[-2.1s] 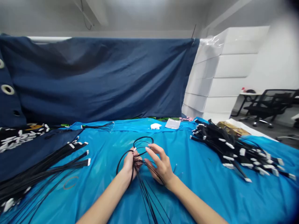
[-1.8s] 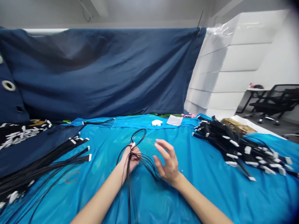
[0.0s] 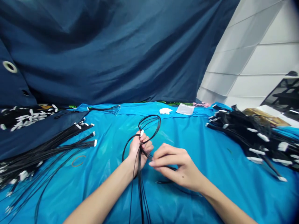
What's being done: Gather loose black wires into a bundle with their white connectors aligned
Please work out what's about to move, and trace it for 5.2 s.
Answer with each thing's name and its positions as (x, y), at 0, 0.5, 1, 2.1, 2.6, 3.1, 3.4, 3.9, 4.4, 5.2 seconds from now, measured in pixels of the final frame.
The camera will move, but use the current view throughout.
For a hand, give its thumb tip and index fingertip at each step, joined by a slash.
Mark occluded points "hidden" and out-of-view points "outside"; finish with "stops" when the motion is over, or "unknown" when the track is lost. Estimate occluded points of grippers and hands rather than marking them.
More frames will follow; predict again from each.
black wire bundle with white connector: (142, 145) (142, 144) (142, 145) (147, 147) (147, 148) (145, 147) (145, 146) (145, 146) (146, 146) (144, 149)
left hand: (142, 131)/(140, 141) (141, 129)/(141, 139) (141, 129)/(140, 140) (148, 133)/(146, 142) (150, 130)/(147, 143) unknown
right hand: (157, 166)/(149, 167) (155, 168)/(149, 168) (157, 156)/(155, 156) (162, 152)/(163, 156) (162, 154)/(158, 153) (167, 150)/(168, 153) (203, 155)/(194, 158) (212, 128)/(209, 117) (218, 126)/(204, 112) (152, 140)/(149, 142)

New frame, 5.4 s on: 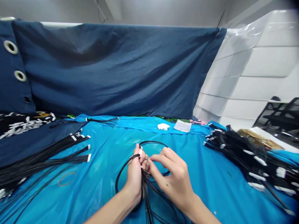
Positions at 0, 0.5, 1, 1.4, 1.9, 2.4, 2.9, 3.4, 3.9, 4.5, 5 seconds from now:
black wire bundle with white connector: (143, 169) (144, 170) (144, 169) (144, 170) (144, 170) (144, 169) (143, 170) (144, 170) (147, 173) stops
left hand: (143, 145)/(141, 163) (141, 143)/(141, 162) (145, 146)/(141, 162) (147, 147)/(141, 162) (145, 146)/(143, 162) (144, 145)/(142, 160) (144, 145)/(143, 161) (141, 143)/(143, 161) (144, 145)/(146, 164) stops
right hand: (152, 161)/(150, 163) (152, 163)/(150, 165) (152, 163)/(148, 163) (152, 163)/(147, 163) (152, 162)/(150, 164) (153, 160)/(152, 163) (153, 160)/(152, 164) (154, 158)/(152, 163) (158, 156)/(156, 161) (156, 158)/(153, 164) (156, 159)/(152, 163)

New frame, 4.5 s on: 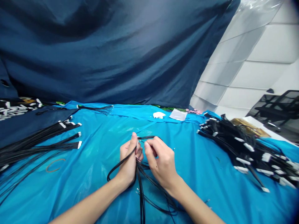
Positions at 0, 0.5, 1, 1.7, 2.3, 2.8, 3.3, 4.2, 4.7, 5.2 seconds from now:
black wire bundle with white connector: (138, 162) (138, 161) (138, 160) (137, 160) (139, 159) (140, 161) (134, 153) (126, 149) (128, 151) (131, 152)
left hand: (136, 134)/(137, 153) (137, 133)/(137, 152) (137, 133)/(137, 151) (136, 134)/(136, 151) (143, 135)/(139, 152) (143, 136)/(140, 151) (136, 128)/(132, 142) (124, 122)/(124, 139) (129, 124)/(127, 142) (132, 127)/(129, 144)
right hand: (147, 145)/(143, 151) (146, 146)/(142, 150) (146, 147)/(141, 151) (146, 147)/(142, 150) (147, 146)/(143, 151) (147, 145)/(144, 151) (147, 140)/(145, 138) (154, 146)/(150, 139) (134, 164)/(128, 160) (136, 160)/(130, 157)

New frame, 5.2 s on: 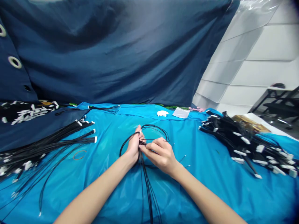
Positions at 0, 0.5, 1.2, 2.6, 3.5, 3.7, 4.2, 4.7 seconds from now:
black wire bundle with white connector: (141, 143) (141, 144) (142, 145) (149, 147) (147, 146) (150, 146) stops
left hand: (140, 123)/(139, 138) (141, 123)/(138, 138) (143, 125)/(139, 139) (150, 127)/(148, 140) (144, 130)/(148, 141) (145, 131)/(149, 143) (143, 132)/(148, 144) (143, 133)/(147, 144)
right hand: (145, 149)/(141, 146) (144, 149)/(138, 146) (145, 149)/(140, 148) (158, 132)/(155, 132) (156, 134)/(153, 133) (157, 134)/(154, 135) stops

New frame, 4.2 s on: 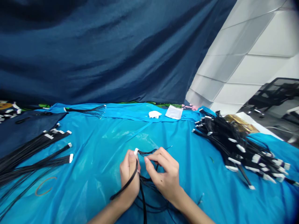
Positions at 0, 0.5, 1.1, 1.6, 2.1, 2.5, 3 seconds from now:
left hand: (131, 153)/(137, 168) (131, 154)/(136, 167) (132, 154)/(134, 165) (130, 154)/(134, 164) (132, 154)/(134, 165) (137, 152)/(137, 164) (138, 149)/(139, 159)

